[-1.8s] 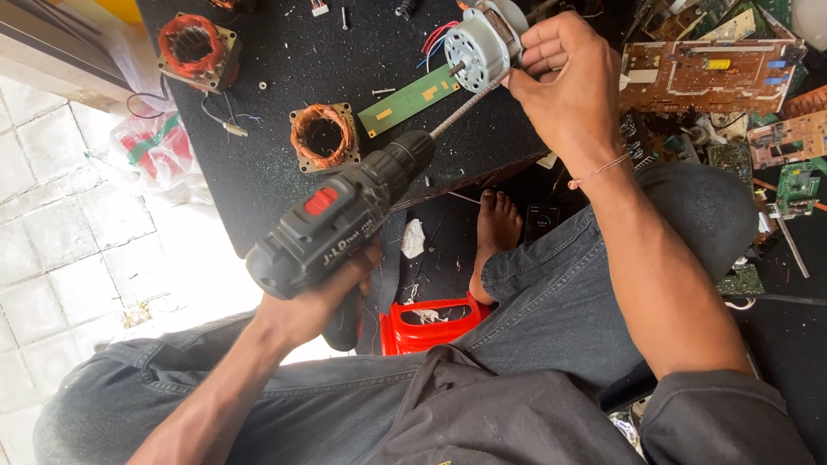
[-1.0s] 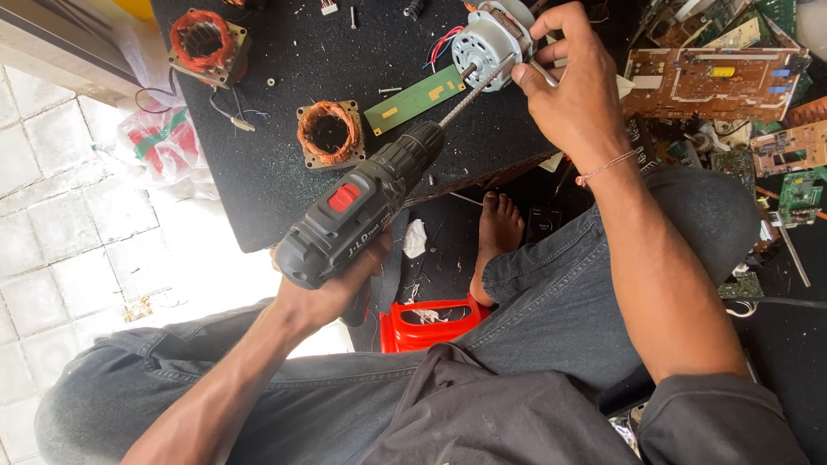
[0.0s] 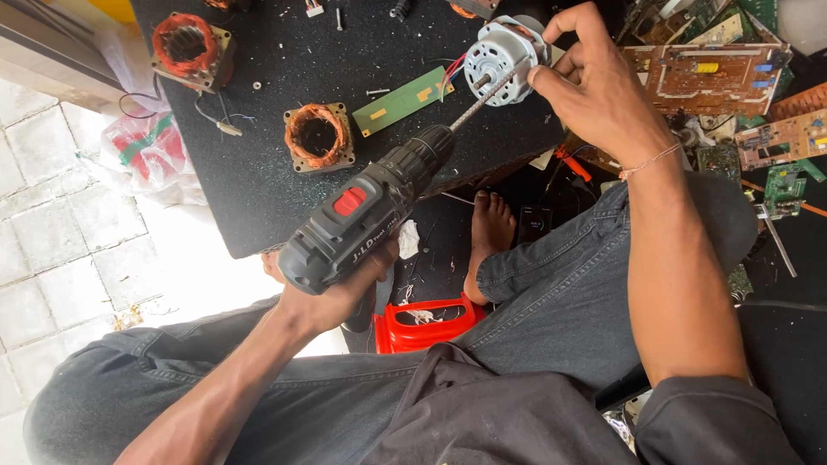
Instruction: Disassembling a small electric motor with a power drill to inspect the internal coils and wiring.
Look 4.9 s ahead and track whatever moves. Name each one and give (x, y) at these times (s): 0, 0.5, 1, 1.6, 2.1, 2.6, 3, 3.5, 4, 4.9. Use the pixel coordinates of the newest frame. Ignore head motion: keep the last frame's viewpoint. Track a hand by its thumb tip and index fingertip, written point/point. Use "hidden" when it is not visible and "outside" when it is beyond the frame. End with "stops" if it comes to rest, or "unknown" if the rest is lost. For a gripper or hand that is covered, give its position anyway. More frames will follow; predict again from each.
black cordless drill: (363, 214) (367, 205) (356, 196) (347, 193) (348, 195) (247, 170) (256, 184) (258, 174) (267, 183) (272, 152)
silver electric motor with wires: (504, 61) (508, 61) (504, 58) (503, 56) (503, 56) (512, 79) (509, 71) (505, 74) (507, 81) (538, 85)
narrow green circuit board: (402, 102) (402, 102) (402, 102) (402, 102) (402, 102) (402, 102) (402, 102) (402, 102) (402, 102) (429, 45)
left hand: (389, 248)/(396, 247) (394, 237)/(393, 239) (386, 242)/(385, 236) (381, 230)/(381, 244) (381, 221)/(383, 225) (273, 212)/(245, 207) (231, 191)/(216, 193) (213, 189)/(220, 165) (234, 176)/(239, 142) (392, 78)/(387, 62)
right hand: (535, 75)/(547, 42) (538, 72)/(550, 34) (535, 69)/(547, 38) (555, 70)/(539, 28) (555, 71)/(539, 29) (547, 45)/(544, 34) (498, 97)/(511, 25) (499, 102)/(501, 30) (505, 116)/(503, 34) (539, 136)/(554, 52)

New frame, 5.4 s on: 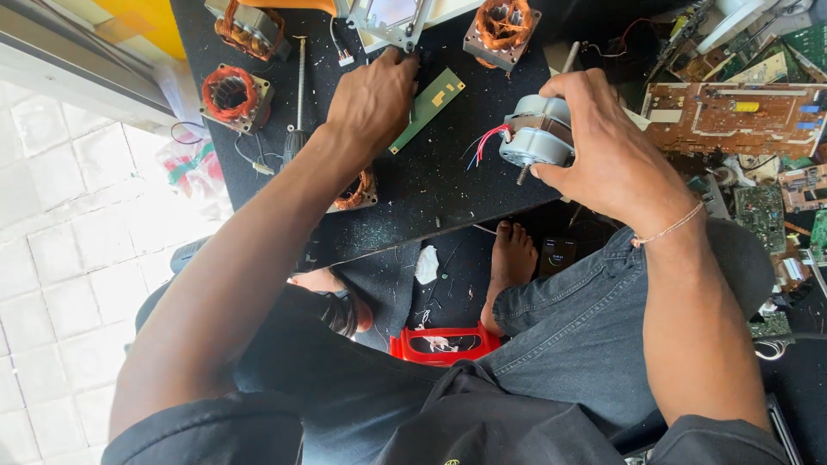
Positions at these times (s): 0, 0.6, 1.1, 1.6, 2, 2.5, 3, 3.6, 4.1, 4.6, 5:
silver electric motor with wires: (539, 133) (545, 151) (561, 132) (558, 144) (553, 149) (555, 153) (545, 160) (547, 152) stops
small silver screw: hidden hidden hidden hidden hidden (502, 151) hidden hidden hidden hidden (539, 142)
left hand: (411, 78)/(404, 74) (411, 78)/(405, 81) (377, 89)/(393, 92) (389, 93)/(396, 92) (386, 86)/(391, 80) (510, 135)/(508, 119) (526, 136)/(523, 121) (527, 126)/(525, 119) (507, 144)/(537, 135) (542, 158)/(537, 159) (538, 158)/(525, 154)
right hand: (540, 177)/(547, 96) (531, 201)/(558, 110) (544, 175)/(575, 98) (545, 176)/(568, 108) (535, 182)/(562, 108) (546, 140)/(560, 106) (527, 144)/(519, 124) (546, 121)/(546, 111) (550, 117)/(552, 111) (558, 115)/(560, 110) (559, 110)/(561, 108)

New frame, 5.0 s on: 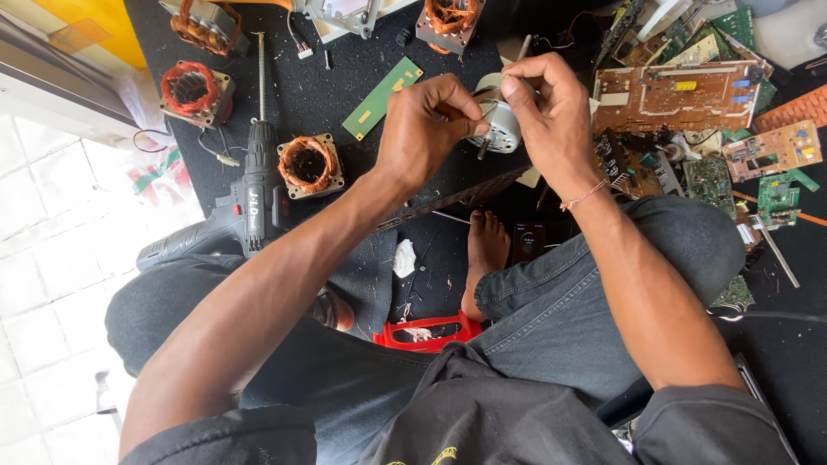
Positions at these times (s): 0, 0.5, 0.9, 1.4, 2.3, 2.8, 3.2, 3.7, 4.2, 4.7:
right hand: (505, 80)/(507, 78) (504, 80)/(503, 84) (501, 83)/(502, 85) (502, 86)/(501, 90) (498, 99)/(499, 84) (511, 95)/(514, 75) (508, 97)/(510, 81) (503, 98)/(504, 82) (503, 114)/(501, 96) (504, 118)/(507, 98)

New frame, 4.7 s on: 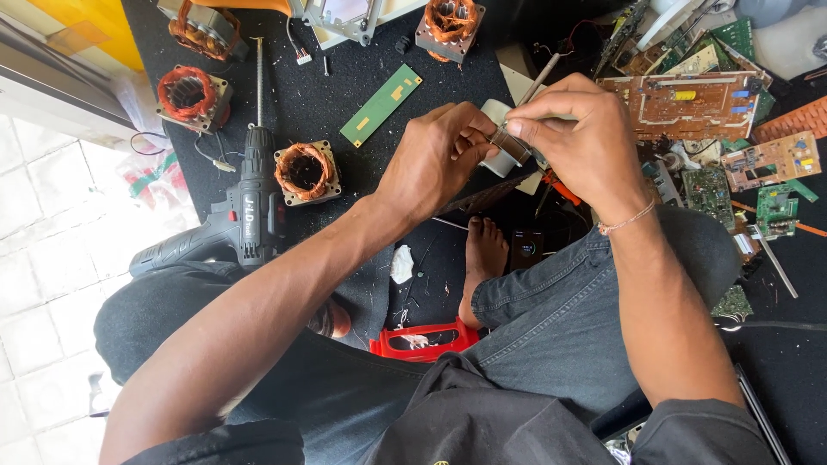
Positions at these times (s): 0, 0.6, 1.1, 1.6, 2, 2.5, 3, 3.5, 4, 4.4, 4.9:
left hand: (493, 151)/(489, 134) (497, 152)/(491, 136) (497, 151)/(492, 135) (496, 154)/(491, 136) (491, 142)/(484, 128) (490, 139)/(482, 123) (490, 133)/(481, 116) (487, 129)/(478, 115) (488, 127)/(479, 121) (492, 119)/(479, 120) (497, 126)/(481, 118)
right hand: (507, 129)/(510, 109) (511, 128)/(509, 119) (509, 128)/(507, 119) (507, 128)/(506, 124) (490, 154)/(499, 115) (491, 162)/(496, 106) (487, 163)/(498, 103) (485, 156)/(496, 100) (488, 157)/(495, 104) stops

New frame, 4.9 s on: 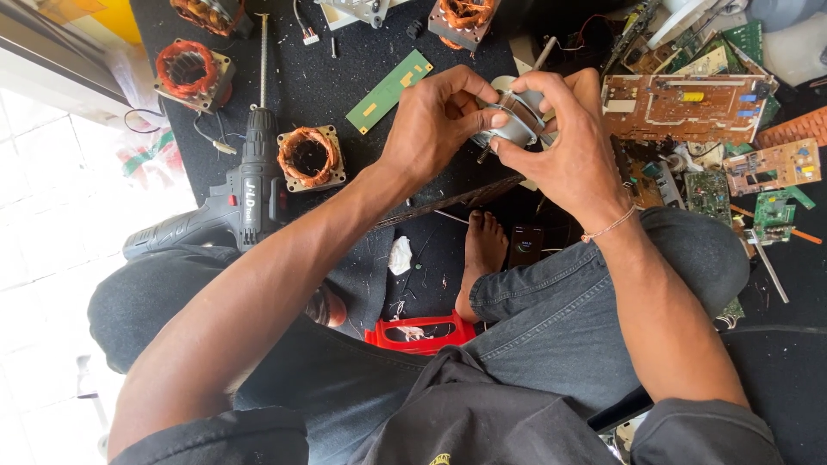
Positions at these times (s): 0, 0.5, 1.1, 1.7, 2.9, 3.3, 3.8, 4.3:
black cordless drill: (249, 194) (249, 194) (253, 192) (256, 197) (393, 288) (414, 288) stops
left hand: (509, 118)/(492, 109) (485, 66)/(476, 102) (261, 196)/(224, 178) (239, 220)/(223, 200) (374, 293)/(379, 297) (400, 297)/(397, 276) stops
right hand: (501, 144)/(513, 91) (508, 138)/(524, 85) (520, 131)/(536, 77) (519, 131)/(530, 77) stops

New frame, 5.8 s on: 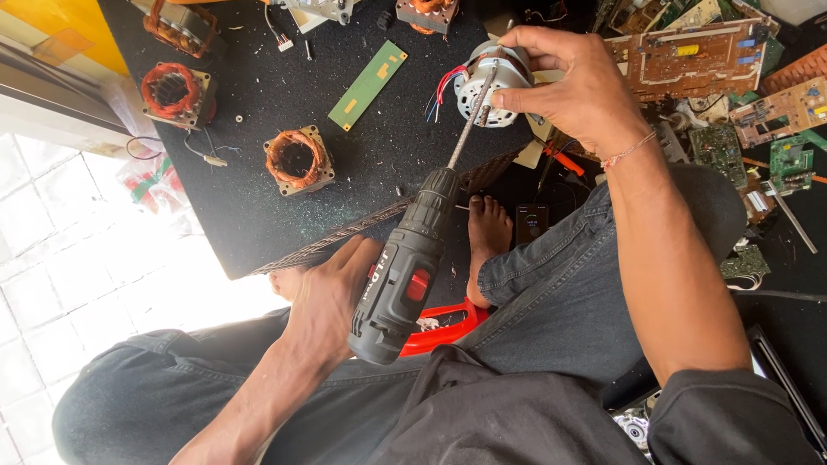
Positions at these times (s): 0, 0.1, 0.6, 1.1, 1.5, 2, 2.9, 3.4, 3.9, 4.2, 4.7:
black cordless drill: (404, 267) (405, 268) (402, 268) (404, 267) (405, 265) (404, 265) (403, 260) (396, 255) (400, 251) (346, 236) (283, 210)
silver electric motor with wires: (492, 84) (492, 84) (489, 83) (491, 84) (490, 83) (489, 83) (488, 83) (487, 84) (486, 85) (485, 85) (480, 64)
left hand: (385, 282)/(372, 282) (390, 286)/(370, 287) (382, 285)/(367, 288) (382, 287)/(367, 287) (384, 281)/(372, 282) (383, 285)/(368, 285) (379, 283)/(362, 282) (376, 284)/(358, 288) (387, 282)/(374, 280) (338, 257)/(305, 266) (340, 310)/(251, 236)
right hand: (491, 105)/(497, 53) (491, 107)/(497, 52) (489, 105)/(495, 46) (490, 104)/(494, 46) (487, 103)/(491, 41) (488, 103)/(493, 42) (490, 101)/(493, 38) (489, 104)/(494, 40) (486, 99)/(494, 37) (485, 103)/(501, 24) (489, 83)/(485, 8)

